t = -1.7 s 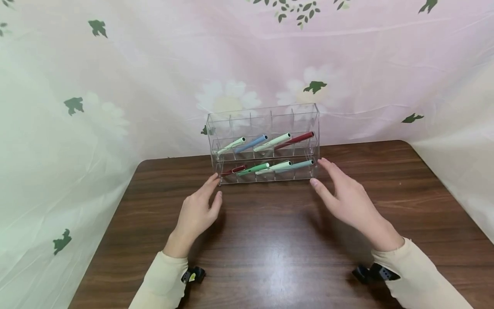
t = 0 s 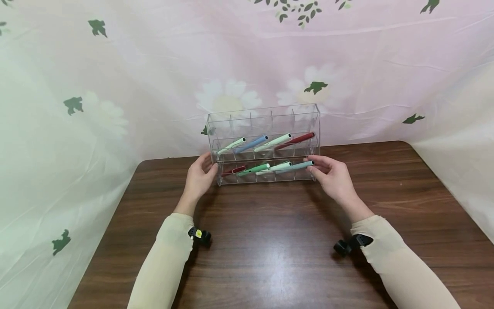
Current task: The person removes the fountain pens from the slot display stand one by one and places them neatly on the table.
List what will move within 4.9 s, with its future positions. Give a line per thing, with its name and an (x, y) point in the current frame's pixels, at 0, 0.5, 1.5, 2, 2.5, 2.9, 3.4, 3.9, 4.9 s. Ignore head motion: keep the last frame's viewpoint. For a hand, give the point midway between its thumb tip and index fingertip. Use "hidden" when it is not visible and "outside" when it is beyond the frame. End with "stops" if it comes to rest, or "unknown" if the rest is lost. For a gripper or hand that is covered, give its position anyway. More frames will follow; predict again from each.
pale teal fountain pen: (294, 167) (294, 166) (306, 161) (313, 158) (329, 162) (335, 174) (332, 184) (329, 193) (328, 200)
right hand: (312, 162) (313, 162) (325, 155) (334, 150) (346, 145) (346, 152) (338, 160) (334, 169) (328, 178)

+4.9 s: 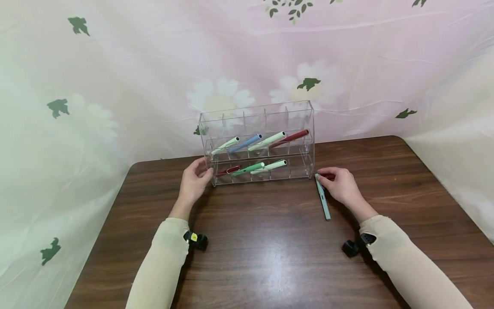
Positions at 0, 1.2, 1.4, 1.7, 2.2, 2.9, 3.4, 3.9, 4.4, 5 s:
dark red fountain pen: (289, 138) (289, 138) (289, 138) (289, 138) (289, 138) (290, 139) (290, 138) (296, 134) (302, 130) (316, 126)
right hand: (324, 175) (328, 161) (327, 155) (324, 147) (319, 136) (310, 131) (310, 129) (318, 124) (328, 118) (343, 111)

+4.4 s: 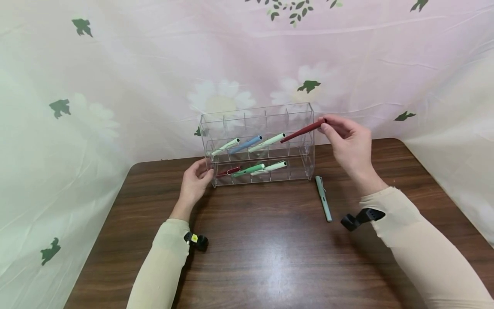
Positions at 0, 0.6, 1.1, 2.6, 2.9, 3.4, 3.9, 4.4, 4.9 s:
dark red fountain pen: (303, 131) (316, 128) (330, 136) (336, 181) (335, 187) (333, 194) (330, 198) stops
right hand: (327, 120) (343, 113) (351, 115) (344, 156) (344, 162) (338, 169) (334, 174) (334, 175) (338, 171)

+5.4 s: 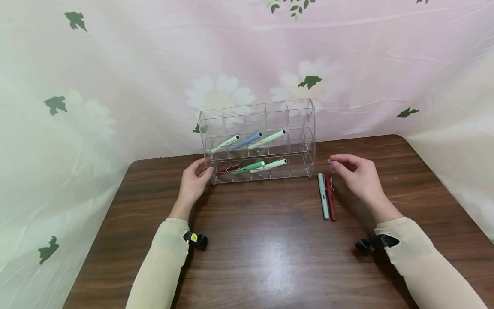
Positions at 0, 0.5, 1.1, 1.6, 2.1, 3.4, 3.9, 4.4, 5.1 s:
pale mint fountain pen: (269, 166) (269, 166) (269, 166) (269, 166) (269, 166) (275, 161) (286, 155) (299, 152) (321, 160)
right hand: (337, 161) (327, 156) (315, 156) (300, 158) (291, 160) (294, 154) (307, 143) (319, 137) (341, 138)

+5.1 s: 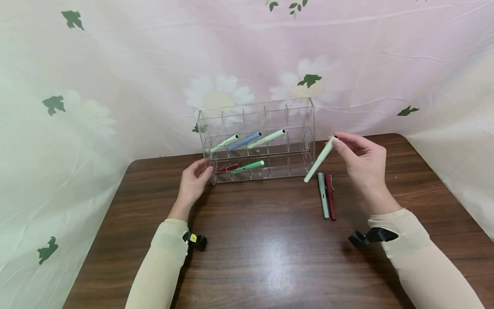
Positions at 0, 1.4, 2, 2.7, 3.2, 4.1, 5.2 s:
pale mint fountain pen: (320, 159) (341, 186) (337, 193) (337, 195) (329, 191) stops
right hand: (340, 137) (347, 159) (341, 168) (338, 172) (342, 169) (329, 147) (295, 136)

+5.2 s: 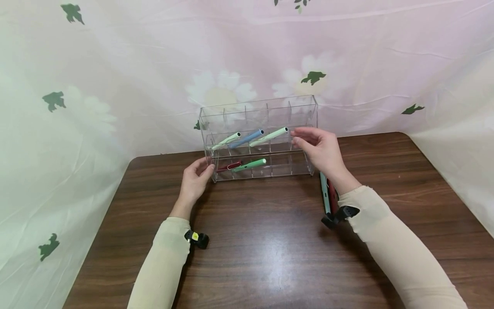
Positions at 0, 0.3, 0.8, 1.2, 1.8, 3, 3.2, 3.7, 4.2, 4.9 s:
pale mint fountain pen: (269, 136) (269, 136) (269, 136) (266, 136) (272, 130) (321, 131) (328, 134) (337, 149) (342, 168) (351, 183)
right hand: (298, 134) (292, 134) (285, 132) (278, 134) (282, 128) (332, 122) (338, 127) (349, 138) (353, 155) (360, 168)

